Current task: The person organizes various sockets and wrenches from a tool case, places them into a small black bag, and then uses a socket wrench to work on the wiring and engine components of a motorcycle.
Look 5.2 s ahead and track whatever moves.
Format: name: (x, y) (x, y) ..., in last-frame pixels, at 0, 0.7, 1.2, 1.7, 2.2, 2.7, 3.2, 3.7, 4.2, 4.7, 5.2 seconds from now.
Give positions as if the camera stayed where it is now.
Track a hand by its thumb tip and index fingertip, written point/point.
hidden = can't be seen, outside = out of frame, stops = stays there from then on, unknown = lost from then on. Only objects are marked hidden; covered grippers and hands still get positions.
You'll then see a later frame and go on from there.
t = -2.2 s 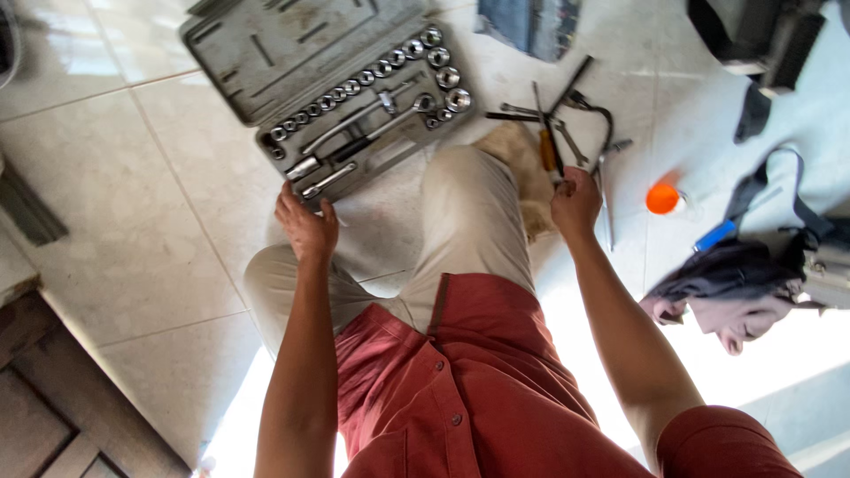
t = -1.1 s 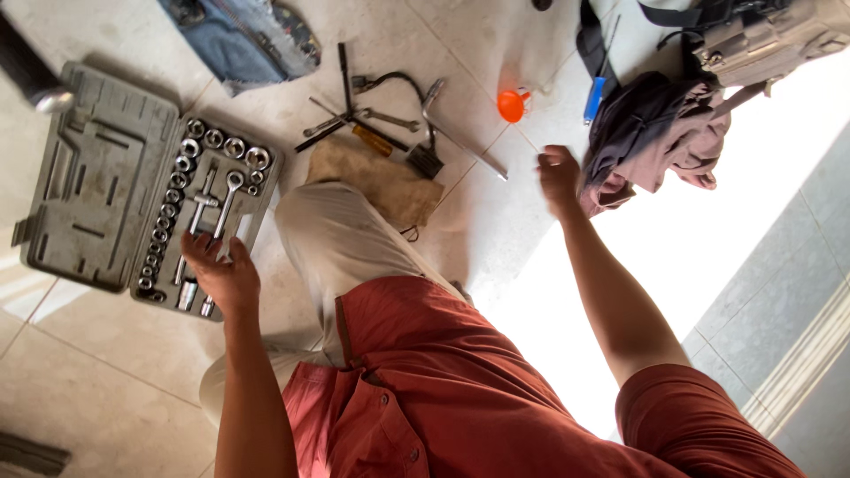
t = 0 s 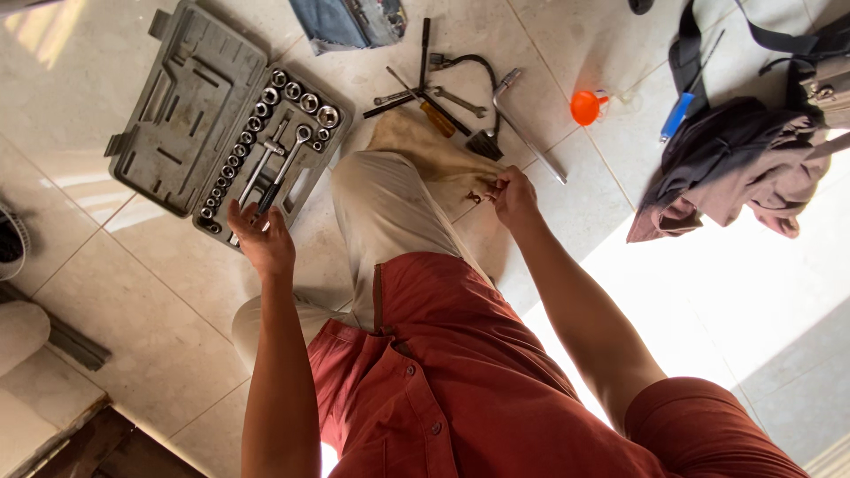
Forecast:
small black bag: hidden hidden hidden hidden hidden outside (526, 139) (324, 273) (322, 276) (326, 282) (349, 263)
beige cloth pouch: (432, 149) (387, 187) stops
left hand: (275, 210)/(233, 200) (292, 189)/(252, 172) (294, 190)/(253, 174) (291, 208)/(251, 197) (284, 218)/(247, 211) (273, 221)/(234, 214) (340, 273)/(349, 230) (289, 298)/(291, 290) (261, 283)/(237, 285) (275, 296)/(265, 281) (282, 297)/(279, 281)
right hand: (501, 173)/(504, 181) (670, 183)/(699, 172) (636, 130)/(663, 115) outside outside outside/(697, 10) (565, 211)/(567, 221) (350, 354)/(343, 338) (385, 321)/(366, 300) (378, 330)/(389, 324) (345, 253)/(333, 241)

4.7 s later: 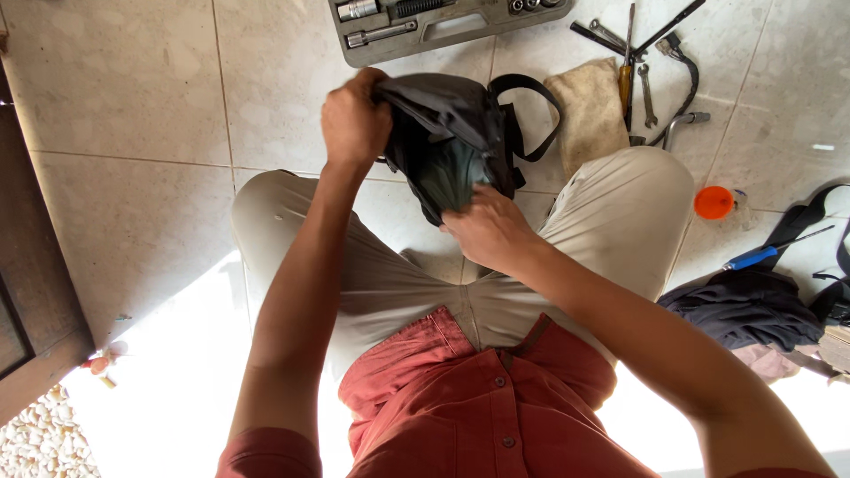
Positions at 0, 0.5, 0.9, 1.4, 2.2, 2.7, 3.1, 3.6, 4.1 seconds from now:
small black bag: (445, 139) (460, 144) (462, 145) (452, 148) (456, 147) (457, 185) (452, 180) (462, 165) (458, 167)
left hand: (380, 102)/(388, 77) (404, 110)/(416, 92) (399, 102)/(410, 76) (391, 107)/(406, 79) (401, 97)/(406, 89) (404, 150)/(418, 132) (393, 135)/(406, 120) (416, 123)/(422, 110) (400, 119)/(412, 103)
right hand: (446, 227)/(457, 231) (441, 130)/(437, 108) (451, 148)/(441, 133) (456, 172)/(456, 176) (467, 197)/(469, 205) (470, 231)/(472, 226) (462, 208)/(465, 209) (442, 157)/(441, 135) (439, 185)/(436, 164)

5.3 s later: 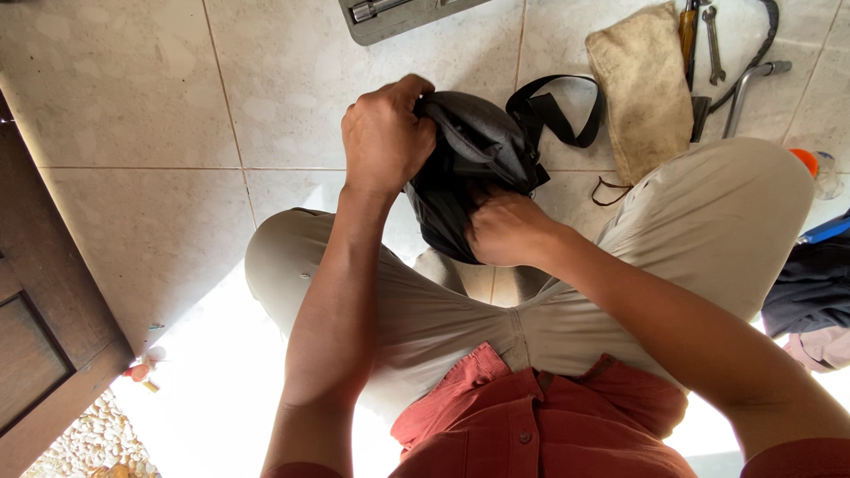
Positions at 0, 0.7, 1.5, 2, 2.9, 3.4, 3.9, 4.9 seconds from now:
small black bag: (471, 166) (492, 173) (479, 123) (470, 109) (401, 58) (382, 22) (375, 37) (395, 54)
white printed tin: hidden hidden hidden (464, 161) outside outside stops
left hand: (411, 117)/(425, 91) (446, 137)/(450, 110) (456, 110)/(438, 98) (431, 128)/(411, 130) (328, 38)/(318, 5) (368, 47)/outside (332, 31)/outside (327, 15)/outside
right hand: (473, 231)/(496, 239) (479, 175)/(476, 134) (440, 156)/(448, 134) (501, 154)/(482, 119) outside outside outside (438, 168)/(453, 156)

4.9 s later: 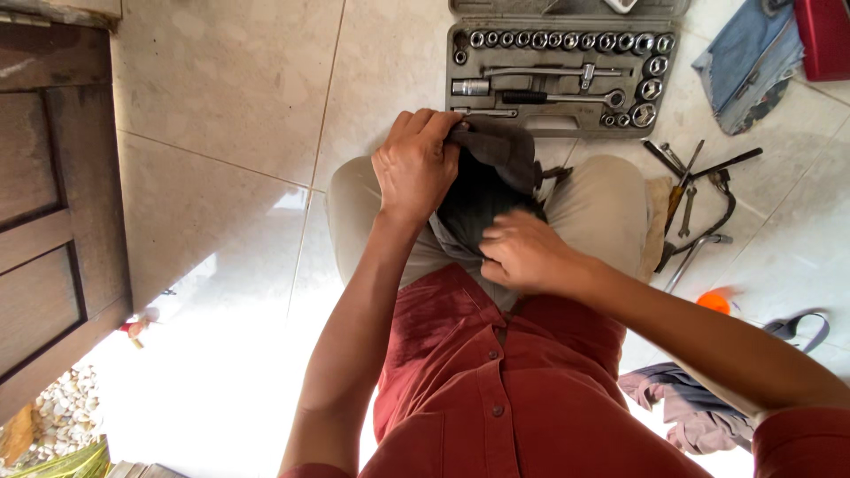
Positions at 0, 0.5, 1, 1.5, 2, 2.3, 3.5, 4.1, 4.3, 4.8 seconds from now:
small black bag: (485, 179) (498, 196) (488, 197) (483, 188) (480, 193) (482, 188) (490, 200) (476, 175) (483, 185) (472, 170)
bunch of thin tools with adjustable wrench: hidden hidden hidden hidden hidden hidden hidden (554, 54) (535, 12) outside
yellow wire stripper: hidden hidden hidden hidden hidden hidden hidden (536, 34) (521, 15) outside
left hand: (447, 138)/(457, 115) (469, 164)/(474, 147) (456, 161)/(464, 144) (450, 171)/(455, 151) (458, 169)/(464, 149) (462, 174)/(466, 154) (497, 167)/(505, 148) (453, 162)/(453, 129) (471, 195)/(451, 129) (441, 170)/(451, 139)
right hand: (484, 268)/(497, 260) (489, 259)/(506, 260) (483, 272)/(504, 267) (443, 163)/(442, 164) (427, 165)/(425, 166) (426, 175)/(425, 175) (473, 232)/(474, 226) (574, 85)/(578, 50) (557, 30)/outside (558, 72)/(582, 39)

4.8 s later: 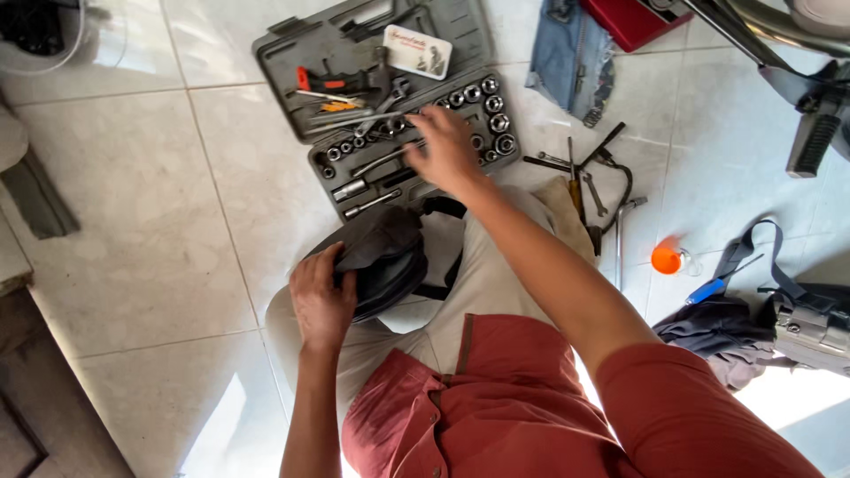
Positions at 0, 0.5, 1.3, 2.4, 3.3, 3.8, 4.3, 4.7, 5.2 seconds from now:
small black bag: (372, 259) (371, 260) (401, 291) (383, 279) (389, 276) (386, 278) (344, 276) (339, 272) (352, 274)
small hammer with black and orange handle: (340, 82) (340, 82) (340, 82) (340, 82) (301, 89) (300, 96) (316, 102) (314, 66) (354, 227)
bunch of thin tools with adjustable wrench: (361, 109) (361, 109) (361, 109) (361, 109) (321, 114) (315, 115) (341, 116) (348, 102) (382, 237)
yellow wire stripper: (340, 105) (340, 105) (340, 105) (340, 105) (316, 125) (320, 127) (309, 109) (299, 92) (310, 194)
chrome socket: hidden (513, 150) (508, 203) (301, 168) (286, 176) stops
left hand: (348, 270)/(341, 245) (350, 271)/(346, 252) (375, 283)/(369, 269) (413, 317)/(401, 291) (415, 310)/(403, 288) (415, 309)/(403, 288) (340, 293)/(326, 270) (313, 280)/(289, 250) (308, 257)/(309, 262)
right hand: (413, 148)/(415, 120) (494, 158)/(503, 135) (511, 191)/(498, 171) (319, 168)/(318, 153) (345, 123)/(329, 92) (343, 133)/(317, 80) (359, 121)/(334, 89) (347, 108)/(331, 65) (357, 219)/(350, 210)

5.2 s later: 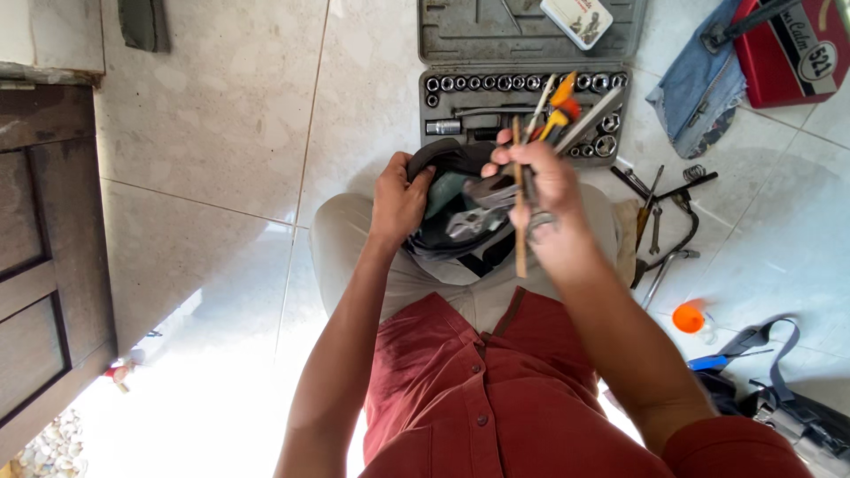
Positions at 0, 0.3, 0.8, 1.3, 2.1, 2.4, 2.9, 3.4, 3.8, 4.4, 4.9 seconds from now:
small black bag: (458, 199) (451, 211) (455, 212) (460, 215) (456, 216) (456, 211) (455, 205) (460, 209) (472, 221) (472, 205) (468, 198)
small hammer with black and orange handle: (531, 149) (523, 181) (498, 198) (484, 210) (445, 211) (468, 195) hidden hidden hidden hidden hidden
bunch of thin tools with adjustable wrench: (534, 173) (503, 200) (468, 209) (462, 214) (432, 236) (459, 226) hidden hidden hidden hidden hidden
yellow wire stripper: (563, 90) (498, 56) (498, 56) (498, 56) (498, 56) (498, 56) (498, 56) (498, 56) (498, 56) outside outside
left hand: (428, 165)/(422, 171) (418, 177)/(414, 179) (417, 190)/(411, 177) (434, 204)/(423, 186) (440, 203)/(428, 184) (433, 201)/(421, 185) (433, 197)/(420, 184) (434, 196)/(426, 175) (430, 214)/(425, 189) (439, 212)/(443, 186) (436, 203)/(443, 180)
right hand: (514, 147)/(506, 136) (494, 177)/(500, 167) (466, 201)/(475, 199) (490, 222)/(502, 201) (458, 217)/(465, 214) (476, 216)/(486, 193) (441, 207)/(462, 195) (486, 196)/(488, 186) (480, 154)/(487, 158) (485, 5)/outside (479, 14)/outside

